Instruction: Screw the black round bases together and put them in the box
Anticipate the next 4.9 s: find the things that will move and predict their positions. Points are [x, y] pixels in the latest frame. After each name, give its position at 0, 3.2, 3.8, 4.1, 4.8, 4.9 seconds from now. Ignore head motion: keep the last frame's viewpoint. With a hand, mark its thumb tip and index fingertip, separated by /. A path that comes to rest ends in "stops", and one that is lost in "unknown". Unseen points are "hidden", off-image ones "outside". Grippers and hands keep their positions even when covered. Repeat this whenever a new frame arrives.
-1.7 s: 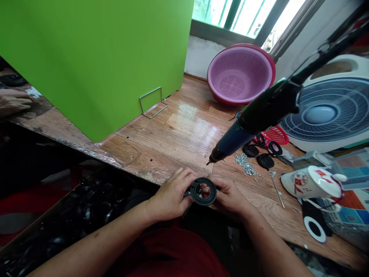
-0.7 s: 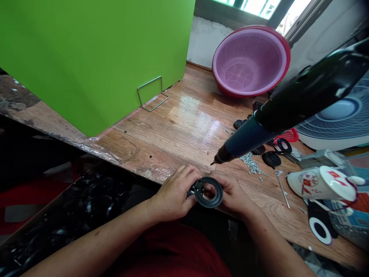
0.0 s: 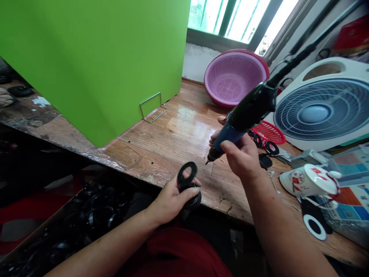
black round base with ring: hidden [257, 153] [204, 198] [206, 190] [211, 189] [212, 188]
black and blue electric screwdriver: [243, 118] [257, 129] stops
right hand: [225, 144]/[225, 126] [265, 145]/[263, 140] [233, 189]/[229, 179] [247, 174]/[244, 175] [220, 196]/[218, 198] [221, 198]/[218, 199]

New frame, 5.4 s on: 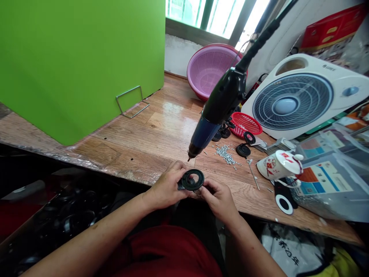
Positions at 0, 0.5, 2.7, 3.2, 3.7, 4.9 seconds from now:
black round base with ring: [191, 182] [178, 185] hidden hidden hidden hidden
black round base with ring: [245, 147] [245, 147] [245, 147] [245, 147] [242, 148] [183, 173]
black and blue electric screwdriver: [219, 108] [214, 100] hidden [204, 95] stops
left hand: [193, 192]/[197, 179] [188, 190]/[184, 186] outside unknown
right hand: [199, 187]/[195, 188] [214, 123]/[218, 103] unknown

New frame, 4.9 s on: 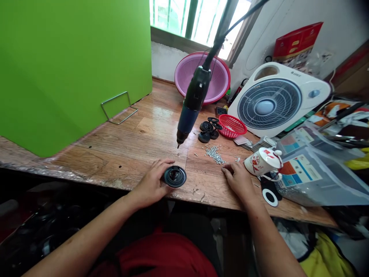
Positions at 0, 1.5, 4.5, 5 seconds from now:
black round base with ring: [174, 177] [184, 189] hidden hidden
left hand: [175, 184]/[177, 173] [177, 194]/[185, 185] outside [62, 254]/[66, 246]
right hand: [225, 168]/[225, 169] [199, 160]/[195, 156] unknown

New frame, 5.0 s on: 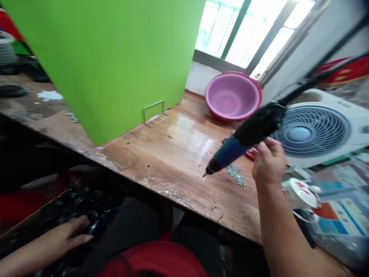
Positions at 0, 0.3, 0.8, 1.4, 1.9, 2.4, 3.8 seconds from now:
black round base with ring: hidden [229, 152] [209, 178] [183, 193] [191, 194] [198, 194] [187, 200]
black and blue electric screwdriver: [247, 136] [247, 136] [247, 136] [247, 136] [247, 136] [247, 136] [229, 119]
right hand: [262, 143]/[261, 138] [234, 150]/[237, 143] [222, 178]/[217, 172] [229, 173]/[227, 173] [229, 176]/[226, 176] [229, 172]/[227, 174] [221, 137]/[222, 121]

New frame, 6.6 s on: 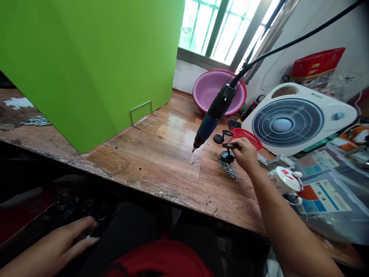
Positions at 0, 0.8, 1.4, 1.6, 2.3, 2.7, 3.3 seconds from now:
black round base with ring: [228, 155] [195, 192] [199, 195] [198, 195] [200, 197] [186, 200] [172, 199]
black and blue electric screwdriver: [214, 114] [214, 114] [214, 114] [214, 114] [214, 114] [220, 121] [256, 179]
right hand: [232, 147]/[228, 145] [238, 179]/[237, 180] [203, 193]/[200, 197] [204, 194]/[200, 197] [205, 194]/[201, 196] [218, 143]/[214, 127] [220, 193]/[225, 167]

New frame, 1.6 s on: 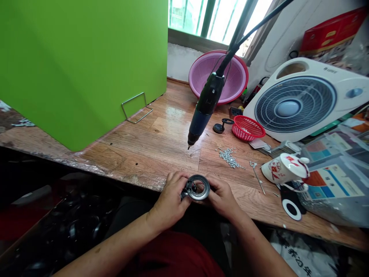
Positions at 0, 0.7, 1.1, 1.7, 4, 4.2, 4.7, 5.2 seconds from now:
black round base with ring: [197, 188] [198, 190] [182, 194] [168, 193] hidden hidden hidden hidden
black round base with ring: [220, 127] [220, 127] [220, 127] [220, 127] [213, 144] [188, 179] [192, 183] [193, 190]
black and blue electric screwdriver: [206, 107] [206, 107] [218, 109] [252, 172] [204, 99] stops
left hand: [193, 193]/[196, 187] [193, 195]/[200, 188] [190, 195]/[190, 191] [175, 181]/[177, 179] [120, 217]/[126, 204] [168, 211]/[169, 188] [188, 190]/[192, 184] [187, 194]/[190, 192]
right hand: [202, 187]/[198, 189] [203, 186]/[200, 188] [212, 131]/[208, 113] [206, 191]/[215, 159] [220, 143]/[217, 140] [201, 177]/[196, 175] [235, 167]/[233, 167] [240, 168]/[239, 168]

